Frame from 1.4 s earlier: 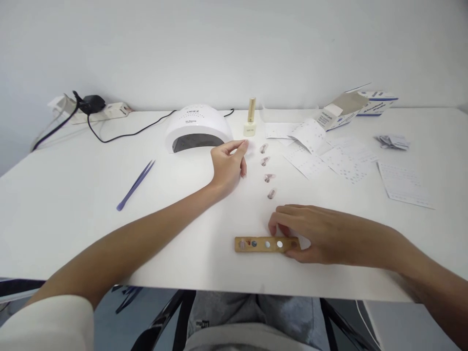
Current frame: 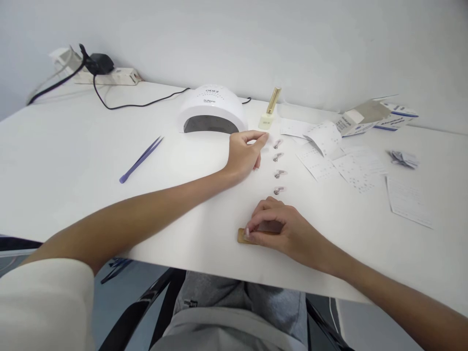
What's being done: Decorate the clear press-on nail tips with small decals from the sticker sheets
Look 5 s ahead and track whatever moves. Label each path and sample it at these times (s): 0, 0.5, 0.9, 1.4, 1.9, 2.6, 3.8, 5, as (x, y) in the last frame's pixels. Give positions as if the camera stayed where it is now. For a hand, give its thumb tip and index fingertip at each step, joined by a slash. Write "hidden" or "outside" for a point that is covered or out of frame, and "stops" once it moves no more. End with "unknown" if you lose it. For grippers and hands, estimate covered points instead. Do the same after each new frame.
clear nail tip on small metal stand: (248, 233) (296, 186) (297, 169) (298, 169) (299, 169) (305, 166) (276, 213) (276, 213)
left hand: (271, 133)/(273, 140) (273, 134)/(273, 140) (286, 157)/(298, 154) (289, 173)/(315, 171) (289, 172)/(314, 170) (283, 162)/(302, 158) (304, 153)/(306, 160) (267, 151)/(249, 159)
right hand: (246, 235)/(248, 236) (303, 189)/(304, 188) (305, 168)/(303, 169) (300, 175)/(297, 175) (298, 175)/(299, 175) (310, 172)/(308, 170) (326, 172)/(316, 175) (428, 152)/(425, 150)

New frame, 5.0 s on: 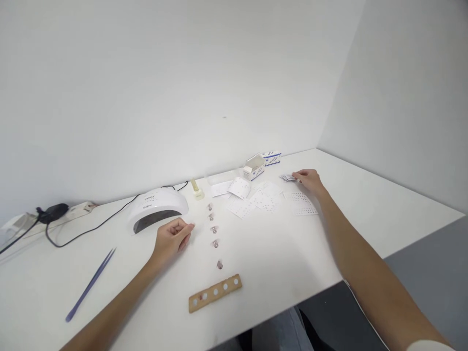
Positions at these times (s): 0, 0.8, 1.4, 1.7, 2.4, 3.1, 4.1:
wooden nail stand holder strip: (215, 292) (215, 292) (215, 292) (215, 292) (161, 265) (169, 242) (172, 231)
left hand: (193, 224)/(184, 236) (170, 227)/(155, 243) (185, 253)/(173, 257) (192, 330)/(193, 298) (143, 281)/(139, 280) (154, 256)/(152, 250) (163, 238)/(161, 246)
right hand: (293, 173)/(295, 171) (296, 169)/(294, 178) (283, 172)/(284, 173) (286, 170)/(284, 179) (280, 178)/(280, 177) (279, 175)/(278, 185) (259, 198)/(248, 196)

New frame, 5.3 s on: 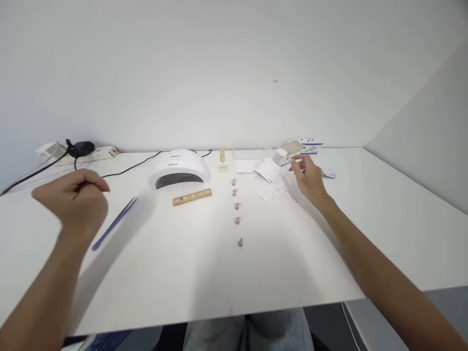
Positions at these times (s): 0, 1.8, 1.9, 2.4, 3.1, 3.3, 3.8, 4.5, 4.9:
purple tweezers: (115, 223) (227, 192) (228, 191) (222, 200) (226, 211) (225, 212) (223, 211) (219, 212) (214, 204)
flat white decal sheet: (270, 191) hidden hidden (255, 187) (293, 171) (288, 185) stops
curled white star decal sheet: (267, 170) (267, 170) (267, 170) (267, 170) (267, 170) (267, 170) (266, 169) (257, 181) (247, 195)
left hand: (99, 188)/(113, 188) (225, 190)/(226, 190) (227, 193)/(227, 193) (222, 207)/(224, 200) (225, 217)/(232, 212) (224, 218)/(234, 211) (224, 215)/(230, 211) (223, 214)/(229, 211) (219, 210)/(221, 207)

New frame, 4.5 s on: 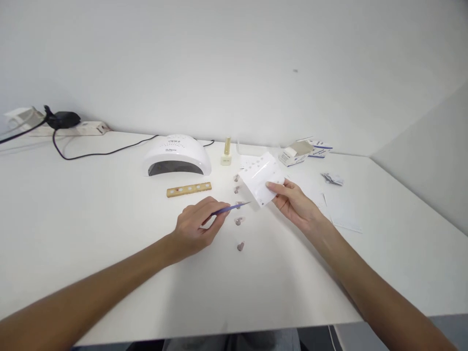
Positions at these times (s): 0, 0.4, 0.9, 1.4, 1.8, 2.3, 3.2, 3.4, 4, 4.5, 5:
purple tweezers: (222, 211) (218, 202) (222, 206) (224, 215) stops
curled white star decal sheet: (263, 179) (249, 193) (249, 205) (264, 190) (264, 192) stops
left hand: (224, 214)/(233, 210) (220, 209)/(224, 205) (225, 208)/(227, 208) (227, 216)/(227, 220) (227, 217)/(226, 221) (227, 218)/(228, 221) (228, 218)/(228, 223) stops
right hand: (269, 184)/(265, 177) (257, 200)/(252, 188) (243, 216)/(242, 217) (255, 199)/(254, 203) (255, 200)/(251, 199) (255, 202)/(253, 204) stops

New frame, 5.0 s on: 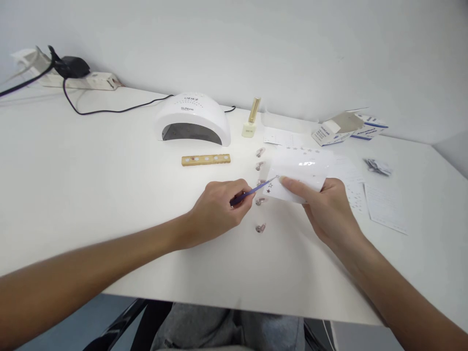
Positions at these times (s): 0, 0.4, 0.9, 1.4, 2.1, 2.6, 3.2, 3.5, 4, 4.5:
purple tweezers: (246, 194) (247, 194) (246, 193) (248, 192) (245, 193) (233, 223) (229, 221) (221, 217) stops
clear nail tip on small metal stand: (260, 228) (260, 228) (260, 228) (260, 228) (260, 228) (263, 225) (266, 218) (261, 219) stops
curled white star decal sheet: (298, 174) (299, 174) (300, 173) (303, 169) (317, 177) stops
left hand: (249, 196)/(248, 203) (250, 196)/(248, 204) (253, 195)/(250, 201) (257, 193)/(252, 199) (251, 196)/(253, 196) (231, 224)/(240, 222) (235, 220)/(239, 221) (229, 217)/(237, 220) stops
right hand: (286, 178)/(283, 182) (286, 179)/(283, 184) (284, 180)/(284, 186) (285, 180)/(308, 206) (313, 177)/(319, 168) (262, 233)/(260, 224) (264, 221)/(267, 221) (263, 220)/(261, 220) (263, 221)/(265, 221) (264, 221)/(265, 221)

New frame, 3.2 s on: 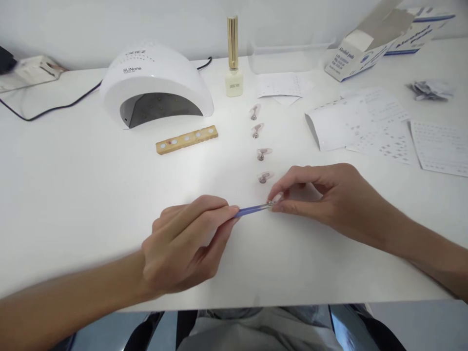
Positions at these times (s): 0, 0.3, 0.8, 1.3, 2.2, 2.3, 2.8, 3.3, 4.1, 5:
purple tweezers: (223, 215) (213, 213) (209, 211) (208, 212) (206, 211) (204, 212) (203, 212) (203, 213) (204, 215) (207, 215)
clear nail tip on small metal stand: (274, 202) (268, 203) (267, 200) (266, 200) (265, 199) (265, 199) (265, 200) (264, 202) (264, 202) (263, 206)
left hand: (232, 212)/(237, 213) (224, 210)/(234, 212) (224, 207)/(234, 208) (224, 207)/(234, 208) (221, 209)/(232, 213) (218, 210)/(231, 214) (216, 210)/(229, 212) (218, 212)/(229, 215) (220, 210)/(230, 217) (223, 207)/(231, 219)
right hand: (272, 205)/(276, 203) (270, 203)/(268, 203) (271, 204)/(273, 204) (272, 203)/(273, 203) (275, 202)/(275, 203) (275, 203)/(276, 204) (276, 203)/(278, 204) (278, 202)/(277, 207) (278, 197)/(271, 203) (284, 201)/(267, 209)

